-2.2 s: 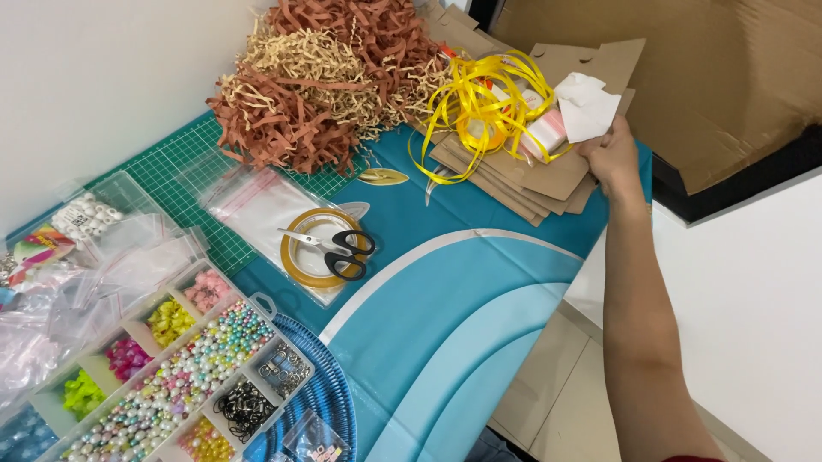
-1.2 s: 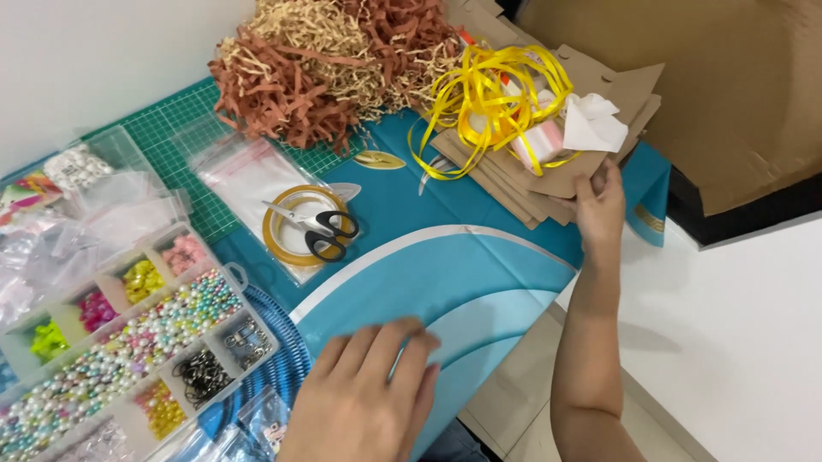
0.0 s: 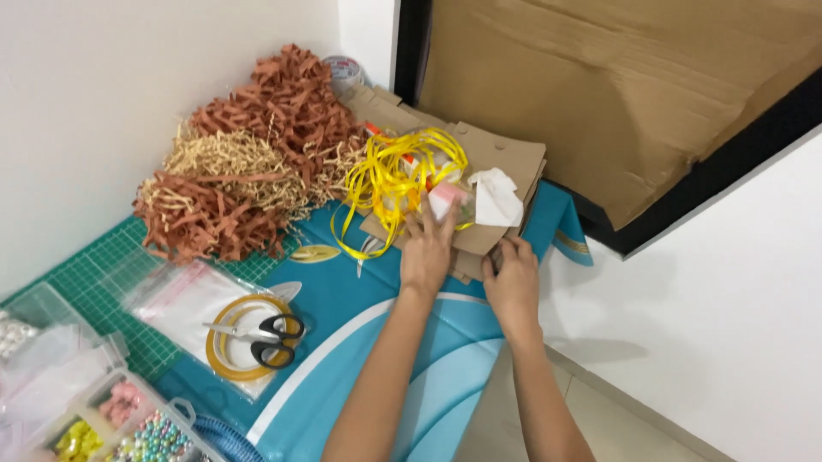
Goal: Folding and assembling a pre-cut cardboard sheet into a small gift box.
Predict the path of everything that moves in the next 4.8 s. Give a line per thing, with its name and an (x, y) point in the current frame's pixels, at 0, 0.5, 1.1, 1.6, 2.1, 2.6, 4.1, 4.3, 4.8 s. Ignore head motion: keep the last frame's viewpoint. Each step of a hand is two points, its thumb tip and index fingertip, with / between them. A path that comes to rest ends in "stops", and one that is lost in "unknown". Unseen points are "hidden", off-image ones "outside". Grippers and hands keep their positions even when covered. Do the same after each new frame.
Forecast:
pre-cut cardboard box sheet: hidden hidden hidden (499, 245) (496, 250) (522, 245) (564, 285) (565, 272) (559, 244)
tangled yellow ribbon with spool: (396, 180) (396, 180) (396, 180) (396, 180) (396, 180) (396, 180) (370, 199) (382, 196) (341, 280)
left hand: (452, 245)/(455, 201) (440, 232)/(453, 199) (429, 223)/(439, 183) (428, 212)/(450, 175) (427, 213)/(453, 186) (425, 208)/(450, 180) (395, 236)/(407, 191) (389, 239)/(389, 230) (477, 299)/(451, 269)
right hand: (488, 257)/(498, 242) (490, 253)/(514, 221) (487, 230)/(488, 224) (508, 229)/(499, 228) (502, 248)/(510, 236) (525, 271)/(517, 264) (621, 304)/(607, 293) (616, 278)/(607, 260) (603, 253)/(596, 228)

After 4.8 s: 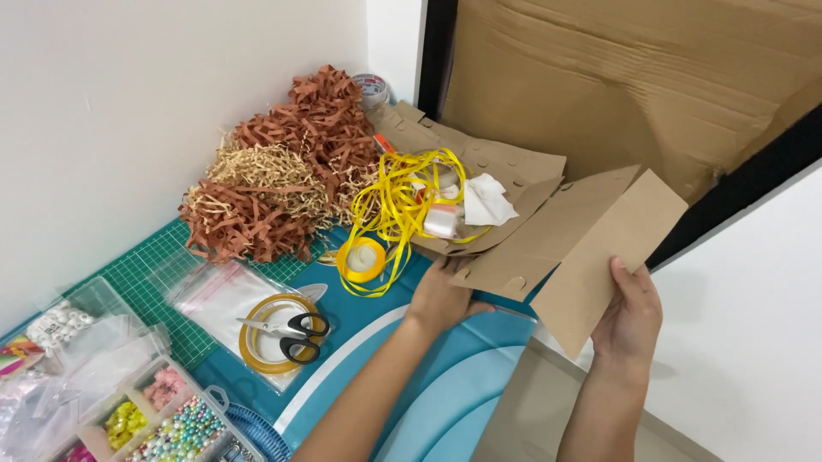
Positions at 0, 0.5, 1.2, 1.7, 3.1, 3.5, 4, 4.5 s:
pre-cut cardboard box sheet: (578, 250) (575, 261) (574, 343) (586, 367) (597, 398) (484, 407) (382, 413) outside
stack of flat cardboard sheets: (482, 186) (481, 189) (459, 263) (457, 258) (459, 245) (452, 258) stops
left hand: (496, 304)/(470, 274) (474, 272)/(474, 257) (459, 377)/(448, 352) (463, 400)/(464, 315) (440, 309)/(442, 293) (417, 374)/(427, 325) (194, 439)/(270, 387) outside
right hand: (622, 259)/(615, 235) (613, 268)/(611, 245) (623, 339)/(614, 314) (639, 388)/(627, 356) outside/(656, 461) (494, 407)/(498, 358) outside (403, 400)/(400, 364)

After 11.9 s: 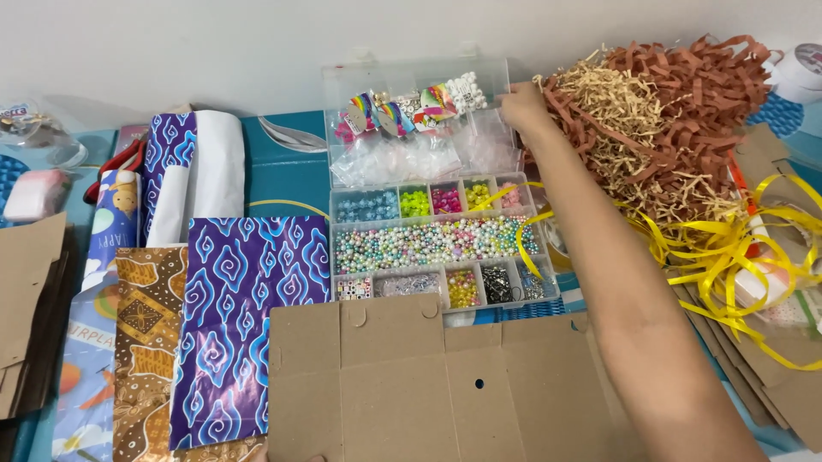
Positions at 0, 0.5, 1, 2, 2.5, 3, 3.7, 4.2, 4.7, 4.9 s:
pre-cut cardboard box sheet: hidden (454, 399) (461, 410) (506, 416) (481, 412) (461, 407) (479, 394) (473, 404) (466, 423) (460, 432)
right hand: (513, 112)/(504, 91) (505, 156)/(505, 122) (625, 378)/(613, 360) (693, 407)/(683, 370) (656, 441)/(643, 349) (583, 404)/(604, 343) (611, 401)/(597, 361) (612, 371)/(608, 325) (601, 381)/(611, 322) (575, 395)/(587, 334)

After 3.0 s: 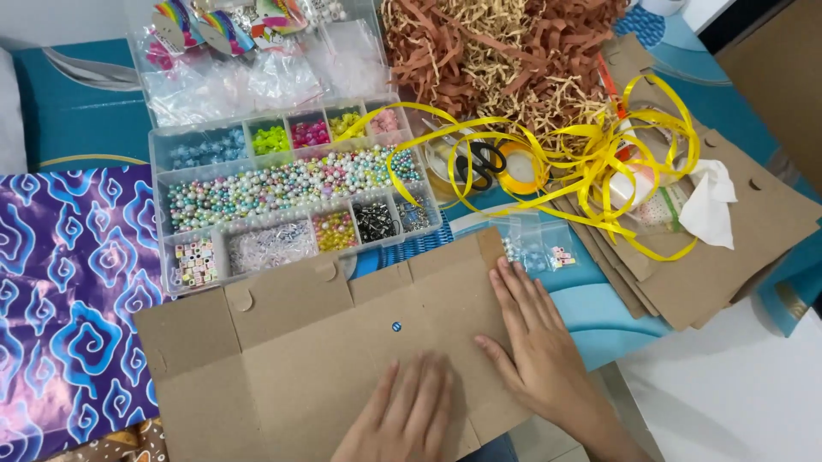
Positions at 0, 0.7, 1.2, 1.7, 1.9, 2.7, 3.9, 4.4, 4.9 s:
pre-cut cardboard box sheet: (347, 366) (365, 349) (364, 361) (357, 383) (349, 394) (330, 384) (327, 395) (335, 384) (336, 394)
left hand: (455, 425)/(450, 378) (498, 355)/(556, 351) (496, 359)/(527, 314) (486, 379)/(471, 314) (480, 395)/(439, 317) (477, 406)/(436, 321) (477, 400)/(430, 317) (477, 396)/(437, 314) outside/(438, 358)
right hand: (477, 337)/(492, 271) (509, 330)/(495, 293) (509, 300)/(501, 254) (492, 310)/(498, 248) (470, 330)/(476, 265) (448, 356)/(462, 275) (465, 434)/(480, 325) (458, 366)/(467, 271) (481, 429)/(493, 335)

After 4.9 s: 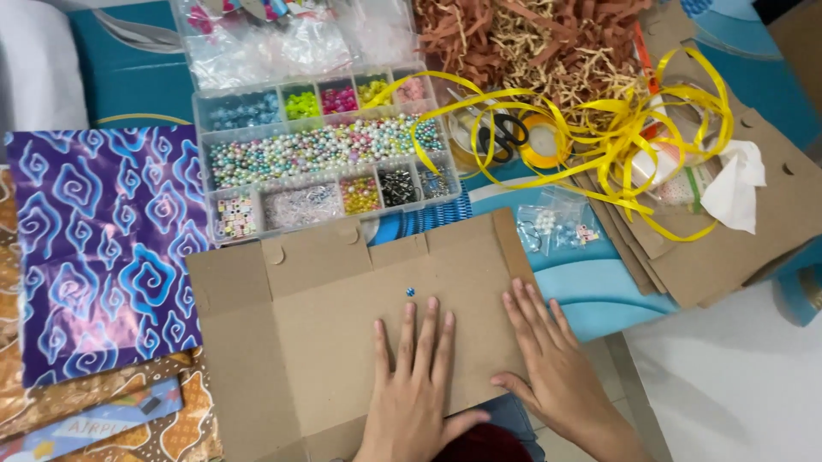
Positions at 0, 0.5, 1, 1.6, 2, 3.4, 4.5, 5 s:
pre-cut cardboard box sheet: (360, 334) (365, 319) (361, 314) (351, 314) (348, 310) (340, 310) (353, 310) (353, 312)
left hand: (489, 404)/(451, 310) (428, 374)/(443, 326) (470, 380)/(438, 319) (481, 378)/(440, 326) (474, 357)/(449, 327) (450, 363)/(461, 331) (421, 372)/(427, 342) (452, 385)/(444, 349)
right hand: (485, 375)/(503, 294) (473, 347)/(496, 269) (482, 346)/(505, 265) (536, 360)/(536, 323) (542, 338)/(534, 326) (522, 376)/(538, 334) (451, 345)/(471, 294) (456, 347)/(466, 298)

